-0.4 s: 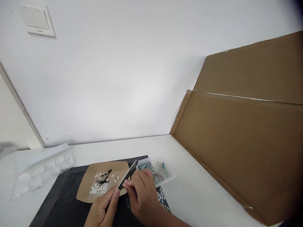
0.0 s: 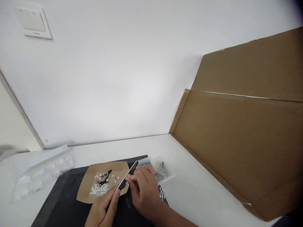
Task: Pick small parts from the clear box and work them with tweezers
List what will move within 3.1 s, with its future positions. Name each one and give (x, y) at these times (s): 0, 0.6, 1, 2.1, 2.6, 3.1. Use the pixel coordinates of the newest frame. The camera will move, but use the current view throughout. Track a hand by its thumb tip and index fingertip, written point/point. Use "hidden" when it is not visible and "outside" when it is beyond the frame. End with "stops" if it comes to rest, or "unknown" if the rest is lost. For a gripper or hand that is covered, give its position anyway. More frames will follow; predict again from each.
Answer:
left hand: (122, 192)/(127, 190) (122, 194)/(128, 185) (122, 195)/(128, 185) (119, 198)/(125, 182) (118, 197)/(124, 181) (120, 192)/(124, 203)
right hand: (132, 177)/(132, 184) (133, 176)/(133, 182) (131, 180)/(131, 186) (129, 181)/(129, 188) (128, 182)/(129, 190) (131, 178)/(130, 182)

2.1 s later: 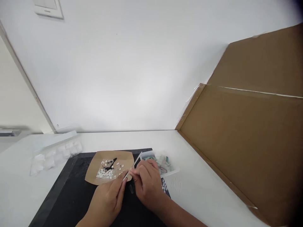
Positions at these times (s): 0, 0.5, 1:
left hand: (124, 183)/(130, 170) (124, 182)/(129, 168) (126, 178)/(129, 188)

